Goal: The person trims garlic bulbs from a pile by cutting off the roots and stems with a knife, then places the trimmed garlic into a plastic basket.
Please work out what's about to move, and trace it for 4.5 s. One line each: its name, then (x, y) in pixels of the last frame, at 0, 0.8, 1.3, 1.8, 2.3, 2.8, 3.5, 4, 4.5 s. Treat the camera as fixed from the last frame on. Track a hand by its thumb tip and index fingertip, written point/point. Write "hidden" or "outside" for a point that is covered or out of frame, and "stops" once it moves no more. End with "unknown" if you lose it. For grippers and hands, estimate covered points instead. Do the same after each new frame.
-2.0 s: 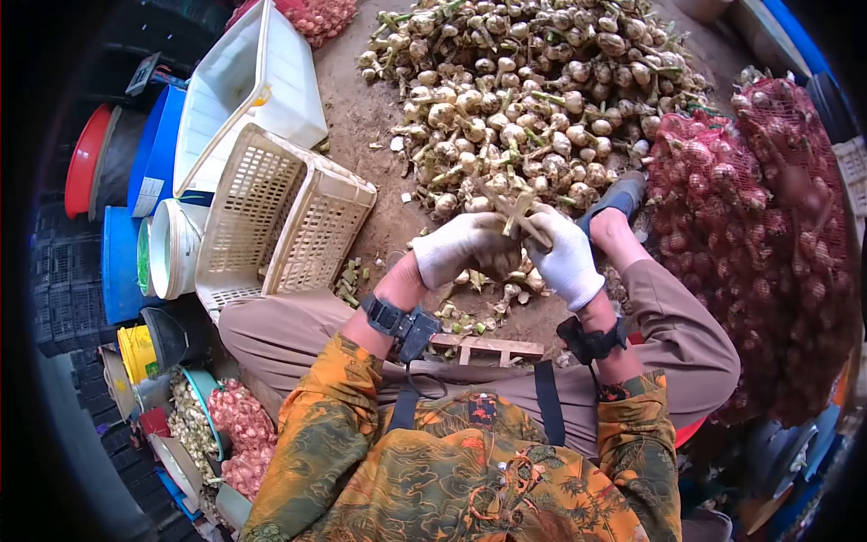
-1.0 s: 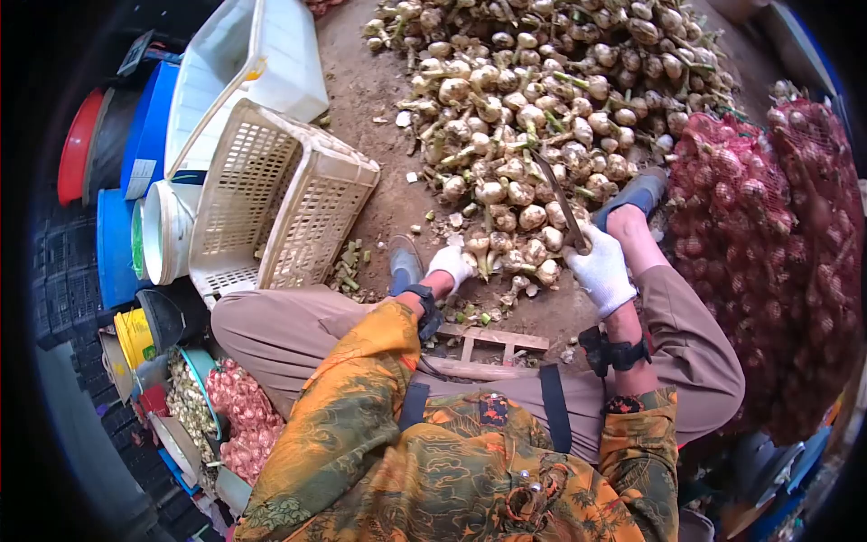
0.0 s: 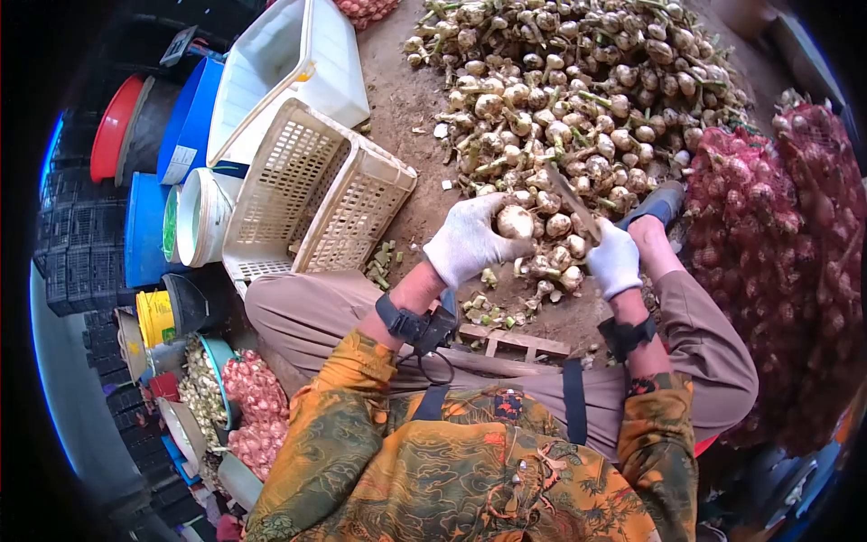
broad-bladed knife: (572, 201) (557, 223) (564, 211) (568, 208) (527, 225) (522, 246) (560, 211) (604, 183) (598, 202)
garlic bulb: (507, 249) (507, 249) (507, 249) (471, 265) (522, 213) (524, 220) (509, 219) hidden hidden
left hand: (527, 249)/(520, 213) (535, 231)/(538, 216) (301, 150)/(287, 143) (484, 258)/(477, 262) (530, 232)/(526, 200) (528, 241)/(531, 205) (520, 212)/(520, 201) (419, 189)/(426, 191) (537, 243)/(532, 237)
right hand: (591, 244)/(590, 231) (557, 245)/(558, 230) (578, 257)/(577, 250) (577, 251)/(580, 241) (570, 256)/(566, 244) (565, 259)/(561, 248) (564, 249)/(566, 236) (594, 232)/(597, 230) (594, 239)/(598, 232)

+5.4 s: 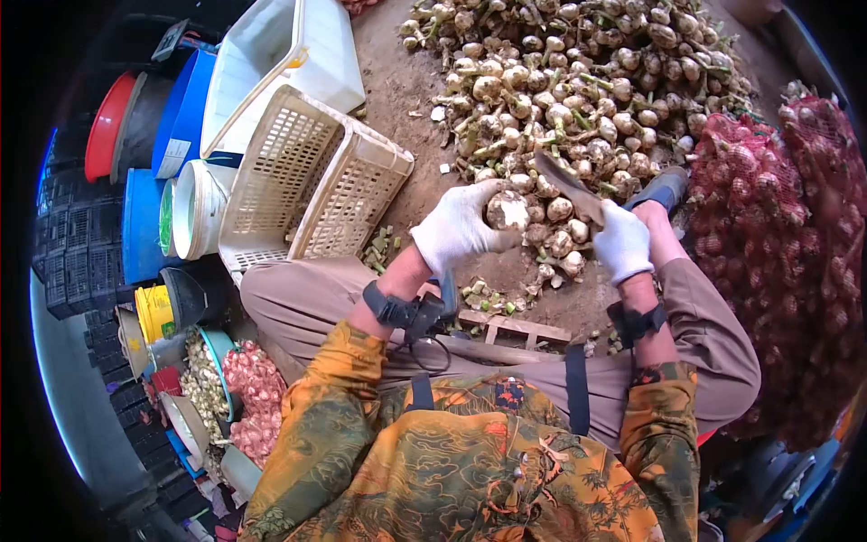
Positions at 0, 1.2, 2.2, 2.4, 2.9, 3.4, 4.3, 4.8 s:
broad-bladed knife: (570, 187) (570, 200) (529, 206) (517, 228) (528, 230) (576, 195) (623, 156) (621, 171)
garlic bulb: (507, 211) (278, 138) hidden hidden hidden hidden hidden hidden
garlic bulb: hidden (538, 233) (529, 190) (540, 199) (524, 207) (520, 208) hidden hidden
left hand: (521, 239)/(519, 190) (313, 130)/(303, 123) (535, 213)/(532, 179) (539, 224)/(538, 178) (532, 242)/(530, 193) (535, 233)/(536, 186) (404, 148)/(406, 135) (550, 224)/(540, 222)
right hand: (599, 229)/(596, 216) (586, 243)/(587, 237) (570, 235)/(568, 223) (571, 250)/(568, 239) (580, 234)/(575, 225) (590, 232)/(592, 222) (614, 208)/(613, 206) (615, 217)/(617, 213)

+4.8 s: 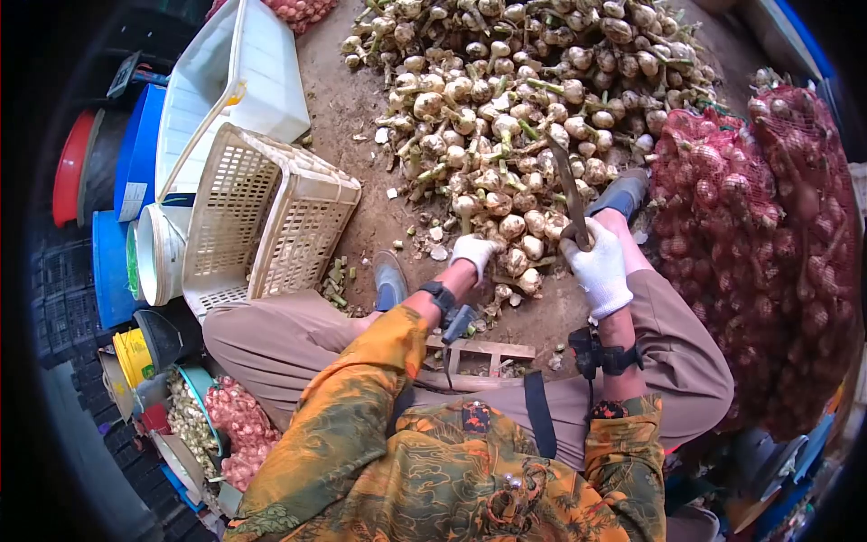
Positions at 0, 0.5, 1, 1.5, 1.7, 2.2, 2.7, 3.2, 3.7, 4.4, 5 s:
broad-bladed knife: (569, 192) (464, 264) (538, 217) (506, 229) (529, 217) (591, 187) (572, 191) (579, 195) (473, 267) (512, 226) (625, 168)
garlic bulb: (492, 245) (483, 243) (456, 275) (446, 254) (325, 252) hidden hidden hidden hidden hidden hidden
garlic bulb: (513, 262) (513, 262) (513, 262) (513, 262) (513, 262) (514, 262) (529, 238) (507, 232) (476, 237) (437, 252) hidden
left hand: (501, 245)/(492, 243) (495, 254)/(490, 214) (477, 290)/(471, 246) (469, 242)/(467, 217) (339, 204)/(358, 182) (514, 270)/(500, 252) (516, 257)/(522, 215) (530, 264)/(516, 215) (491, 257)/(486, 221) (442, 239)/(452, 220) (386, 188)/(394, 173)
right hand: (563, 243)/(566, 238) (522, 286)/(517, 275) (552, 252)/(554, 243) (513, 272)/(512, 256) (533, 275)/(537, 271) (570, 244)/(573, 239) (545, 233)/(550, 226) (545, 241)/(552, 233) (527, 278)/(522, 267) (515, 272)/(516, 259) (585, 231)/(585, 226)

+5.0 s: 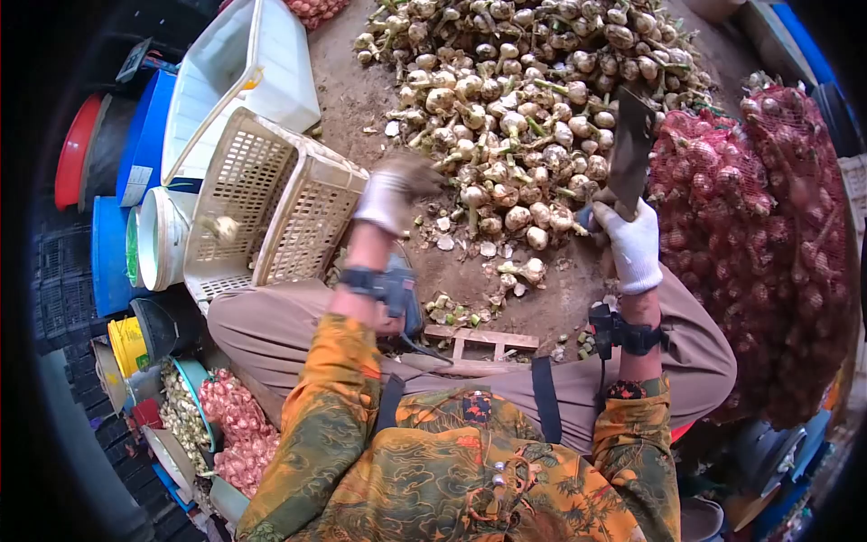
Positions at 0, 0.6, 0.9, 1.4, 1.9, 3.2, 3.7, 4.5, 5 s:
broad-bladed knife: (630, 152) (563, 191) (528, 212) (473, 246) (536, 186) (558, 186) (485, 231) (541, 214) (503, 217)
garlic bulb: hidden hidden (518, 226) (496, 215) (484, 215) hidden hidden hidden hidden
garlic bulb: hidden hidden hidden hidden hidden (470, 217) (494, 208) (457, 203) (483, 223)
left hand: (405, 168)/(413, 155) (510, 234)/(506, 230) (517, 233)/(522, 214) (500, 242)/(500, 198) (509, 249)/(497, 201) (479, 229)/(476, 225) (498, 227)/(502, 195) (472, 228)/(466, 186) (506, 225)/(504, 220)
right hand: (594, 208)/(594, 204) (576, 215)/(582, 203) (573, 228)/(576, 216) (530, 270)/(527, 260) (550, 233)/(557, 221) (549, 231)/(548, 228) (532, 257)/(528, 245) (540, 226)/(544, 217) (527, 246)/(523, 229)

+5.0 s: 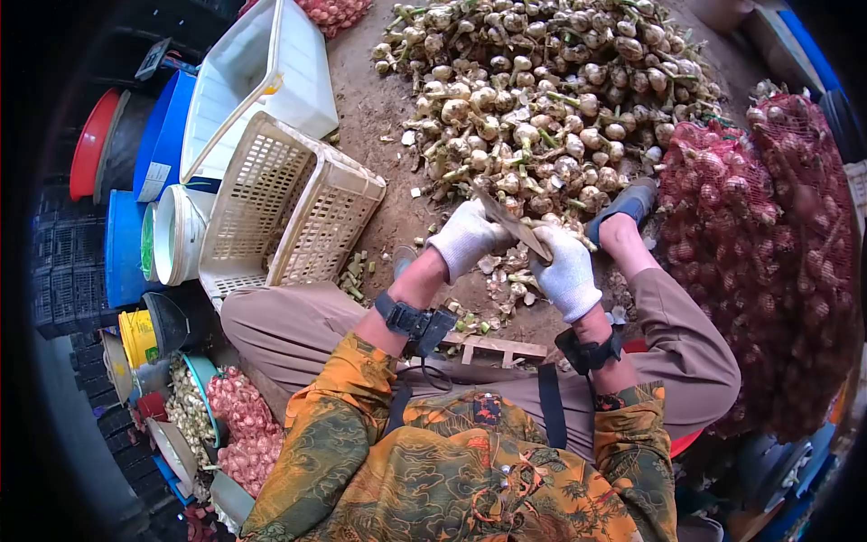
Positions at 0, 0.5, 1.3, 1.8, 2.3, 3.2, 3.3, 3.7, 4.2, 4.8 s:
broad-bladed knife: (512, 225) (551, 194) (487, 245) (570, 206) (554, 200) (639, 158) (658, 166) (649, 178) (611, 190) (508, 244)
garlic bulb: hidden (482, 206) (510, 217) (485, 253) (473, 219) hidden hidden hidden hidden hidden
garlic bulb: hidden (546, 248) (546, 248) (546, 248) (546, 248) (546, 248) (546, 248) (554, 231) (544, 213) (506, 220)
left hand: (515, 233)/(513, 227) (435, 188)/(436, 191) (519, 239)/(517, 200) (498, 282)/(497, 235) (489, 238)/(492, 202) (390, 171)/(392, 153) (494, 202)/(504, 191) (553, 239)/(556, 219) (551, 244)/(547, 194) (515, 246)/(512, 210)
right hand: (535, 253)/(532, 236) (551, 243)/(553, 236) (542, 269)/(536, 258) (588, 242)/(586, 231) (563, 243)/(565, 233) (611, 211)/(609, 208) (623, 213)/(622, 210) (618, 221)/(620, 217) (569, 223)/(569, 218) (559, 254)/(552, 243)

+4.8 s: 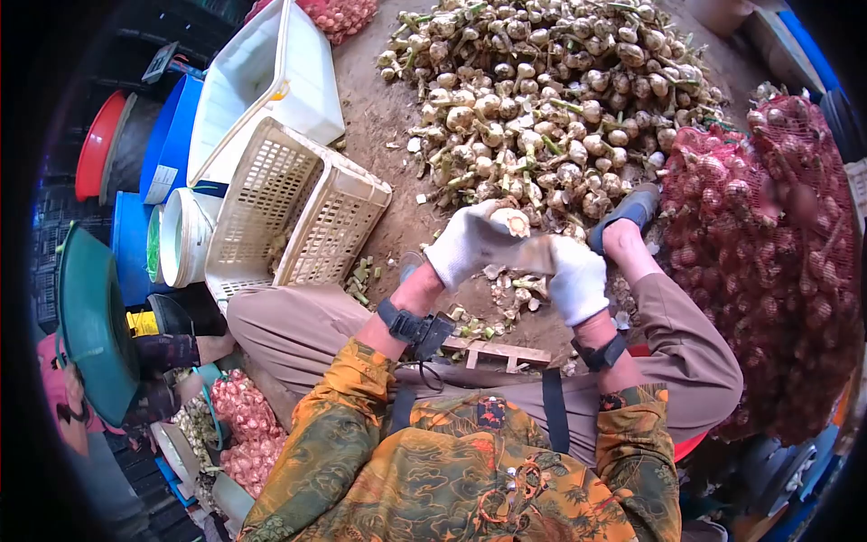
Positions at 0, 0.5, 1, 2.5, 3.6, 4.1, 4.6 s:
broad-bladed knife: (512, 249) (564, 202) (589, 226) (498, 239) (545, 232) (580, 238) (637, 185)
garlic bulb: (509, 225) (500, 228) (322, 149) hidden hidden hidden hidden
garlic bulb: hidden hidden hidden (520, 216) (503, 235) (287, 160) hidden
garlic bulb: (548, 284) (548, 284) (548, 284) (548, 284) (548, 284) (548, 284) (564, 267)
left hand: (518, 250)/(515, 215) (510, 220)/(520, 211) (350, 155)/(347, 147) (523, 238)/(524, 201) (507, 214)/(519, 214) (318, 158)/(314, 146) (568, 286)/(567, 279)
right hand: (562, 259)/(555, 248) (545, 250)/(545, 240) (593, 254)/(593, 250) (554, 266)/(549, 254) (544, 252)/(546, 236) (573, 256)/(578, 256) (611, 232)/(613, 219)

